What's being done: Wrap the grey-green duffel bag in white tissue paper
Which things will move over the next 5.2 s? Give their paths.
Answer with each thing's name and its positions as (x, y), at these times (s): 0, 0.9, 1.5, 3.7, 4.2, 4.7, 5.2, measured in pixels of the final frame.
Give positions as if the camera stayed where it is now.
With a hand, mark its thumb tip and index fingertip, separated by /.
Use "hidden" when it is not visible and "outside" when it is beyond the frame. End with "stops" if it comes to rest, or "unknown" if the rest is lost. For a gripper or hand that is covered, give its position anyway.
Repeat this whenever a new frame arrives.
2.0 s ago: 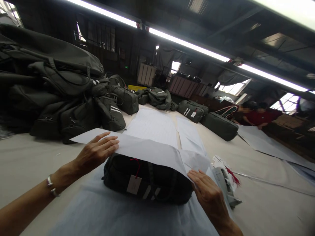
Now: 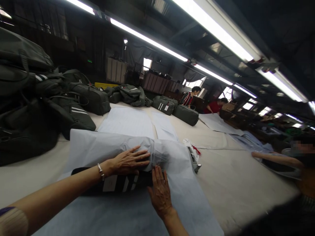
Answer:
large white tissue paper sheet: (133, 151) (130, 171) (142, 204) (130, 177) (132, 173) (119, 177) (127, 160)
left hand: (140, 174)/(150, 164) (152, 168)/(161, 164) (156, 170)/(161, 162) unknown
right hand: (152, 186)/(153, 170) outside outside (166, 134)/(167, 136) (162, 138)/(163, 140) stops

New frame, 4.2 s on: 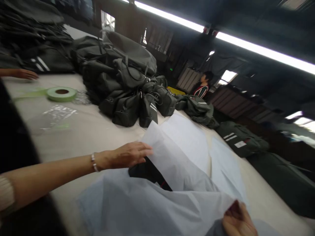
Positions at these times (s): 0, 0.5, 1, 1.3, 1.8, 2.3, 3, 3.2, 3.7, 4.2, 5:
large white tissue paper sheet: (170, 200) (165, 204) (180, 193) (177, 186) (168, 176) (182, 179) (196, 196) (184, 185) (193, 186) (181, 177) (168, 170)
left hand: (142, 165)/(151, 160) (116, 186)/(116, 185) (157, 182)/(172, 146) (159, 141)/(161, 144) (215, 179)/(220, 161) (232, 201)/(225, 196) (243, 197)/(227, 190) (235, 196)/(223, 189) (240, 192)/(227, 189) (206, 174)/(201, 170) (229, 229)/(225, 197)
right hand: (232, 198)/(233, 201) (234, 201)/(235, 202) (236, 200)/(237, 203) (238, 200)/(238, 206) (242, 198)/(239, 201) (268, 220)/(249, 207) outside outside (257, 231)/(251, 219) (224, 200)/(222, 190) (239, 199)/(230, 189)

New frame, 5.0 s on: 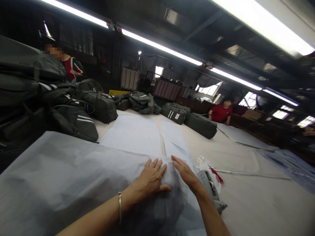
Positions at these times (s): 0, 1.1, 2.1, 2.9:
large white tissue paper sheet: (108, 184) (151, 188) (150, 187) (125, 178)
left hand: (172, 189)/(167, 165) (164, 175)/(162, 165) (168, 181)/(167, 168) (164, 175)/(167, 164)
right hand: (172, 161)/(170, 156) (222, 193)/(219, 196) unknown

